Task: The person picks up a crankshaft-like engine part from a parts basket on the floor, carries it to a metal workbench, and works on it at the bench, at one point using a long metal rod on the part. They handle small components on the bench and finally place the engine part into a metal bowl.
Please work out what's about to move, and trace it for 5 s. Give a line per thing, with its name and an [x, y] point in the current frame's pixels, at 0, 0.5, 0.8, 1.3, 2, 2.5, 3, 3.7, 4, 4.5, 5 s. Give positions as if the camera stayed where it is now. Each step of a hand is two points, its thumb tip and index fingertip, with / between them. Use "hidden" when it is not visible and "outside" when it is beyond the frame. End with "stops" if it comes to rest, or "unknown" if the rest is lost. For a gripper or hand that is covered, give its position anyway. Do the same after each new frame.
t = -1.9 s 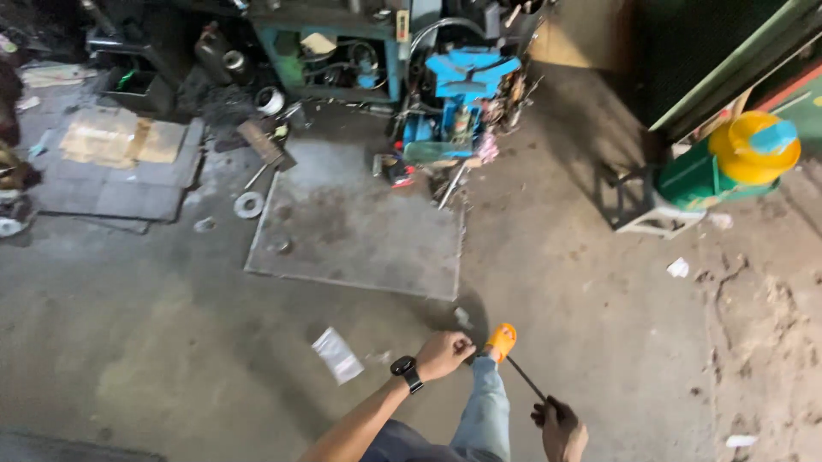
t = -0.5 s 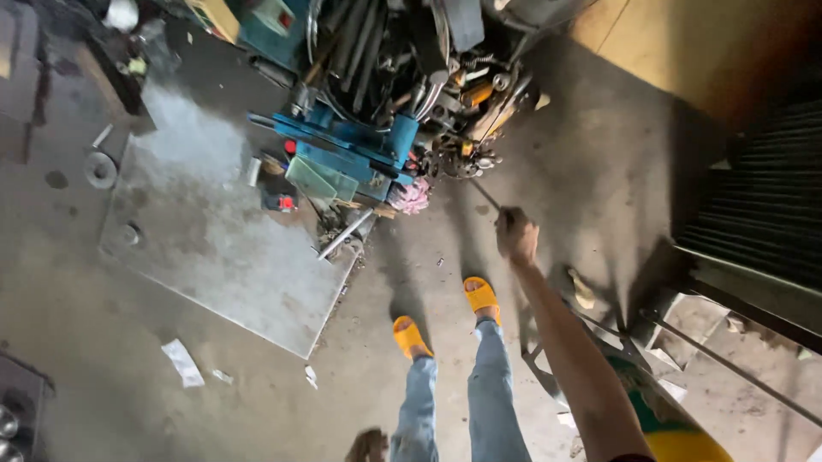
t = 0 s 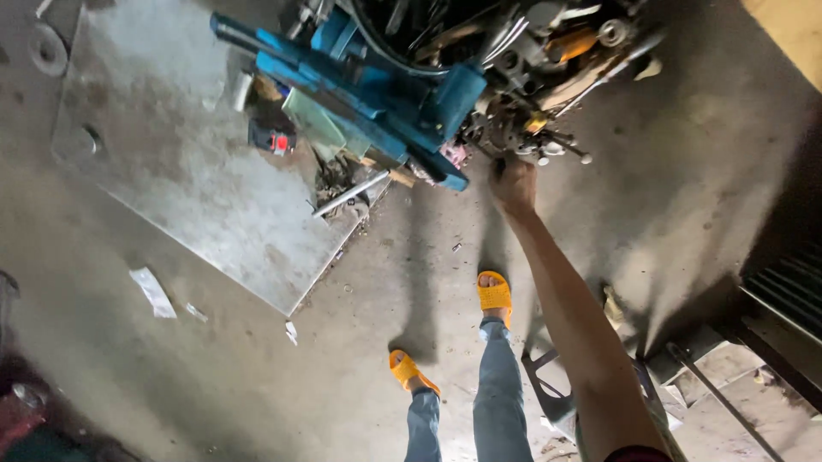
right hand: [496, 161]/[499, 155] [485, 173]/[490, 178] [447, 360]/[442, 358] outside outside outside outside outside outside outside outside

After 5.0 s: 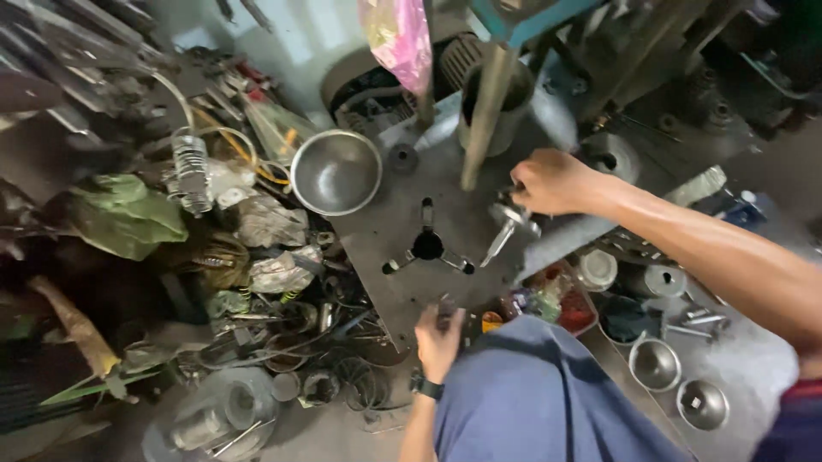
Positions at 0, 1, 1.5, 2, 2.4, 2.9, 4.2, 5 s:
steel crankshaft with connecting rod: [514, 216] [425, 238] stops
left hand: [461, 313]/[446, 294] [425, 229]/[412, 213] [429, 232]/[416, 215] [426, 233]/[411, 216] [417, 231]/[406, 218] [427, 234]/[415, 216] [437, 227]/[412, 218] [428, 227]/[412, 209]
right hand: [517, 198]/[530, 189] [471, 203]/[476, 214] [576, 226]/[570, 229] [611, 251]/[605, 253] [605, 218]/[603, 226] [602, 223]/[607, 217] [592, 230]/[595, 227] [592, 230]/[596, 227]

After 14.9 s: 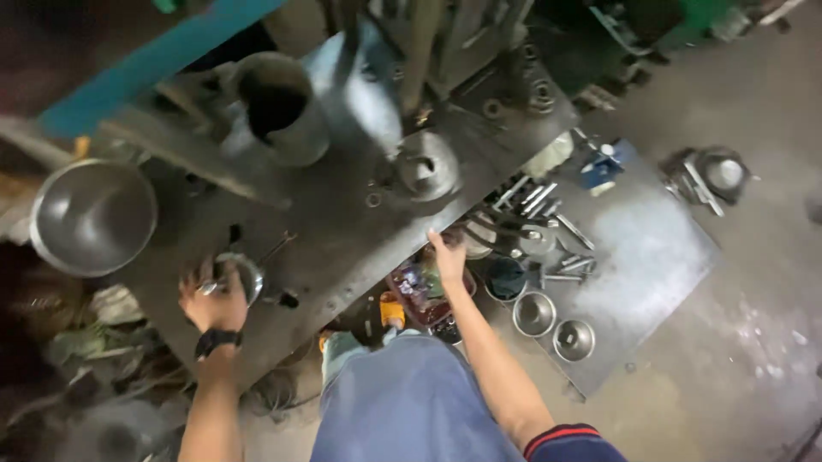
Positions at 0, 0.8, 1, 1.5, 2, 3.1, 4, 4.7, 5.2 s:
large stainless steel bowl: [92, 218] [92, 218] [92, 218] [92, 218] [92, 218] [92, 218] [393, 258] [373, 225] [373, 225]
large notched steel tube: [281, 109] [281, 109] [281, 109] [281, 109] [281, 109] [281, 109] [281, 109] [281, 109] [242, 131]
small dark metal bushing: [195, 181] [195, 181] [195, 181] [195, 181] [195, 181] [195, 181] [195, 181] [140, 229] [136, 246]
left hand: [229, 264]/[211, 253] [224, 266]/[204, 255] [223, 267]/[204, 257] [225, 265]/[206, 253] [233, 266]/[209, 257] [128, 287]/[122, 294] [245, 329]/[249, 323] [186, 266]/[155, 217] [270, 156]/[278, 146]
right hand: [430, 231]/[438, 223] [431, 228]/[446, 219] [431, 229]/[445, 219] [432, 228]/[447, 218] [434, 229]/[443, 221] [445, 226]/[457, 218] [417, 288]/[427, 276] [412, 319]/[406, 326] [371, 339]/[375, 338]

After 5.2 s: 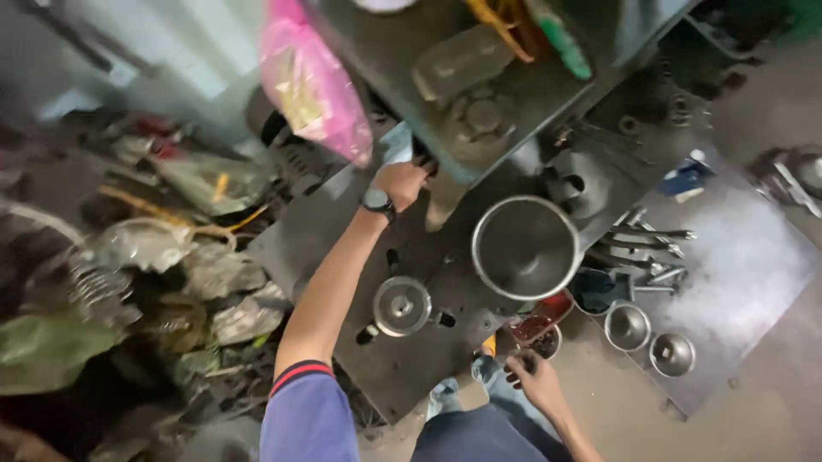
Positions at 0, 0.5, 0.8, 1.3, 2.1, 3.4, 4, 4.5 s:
steel crankshaft with connecting rod: [401, 305] [401, 305] [401, 305] [401, 305] [381, 305] [396, 305] [430, 402] [556, 370]
large stainless steel bowl: [525, 248] [525, 248] [525, 248] [520, 258] stops
large notched steel tube: [410, 165] [377, 181] [309, 217] [307, 228] stops
small dark metal bushing: [308, 272] [311, 290] stops
left hand: [416, 182]/[421, 172] [354, 223]/[364, 213] [304, 265]/[305, 253] [390, 317]/[356, 289] [373, 293]/[356, 278] [396, 287]/[365, 277] [408, 392]/[389, 351] [509, 306]/[539, 302]
right hand: [513, 357]/[512, 355] [520, 359]/[519, 358] [560, 298]/[546, 302] [542, 289]/[543, 285] [579, 236]/[573, 237] [591, 235]/[587, 231] [624, 259]/[625, 247] [560, 384]/[575, 376]

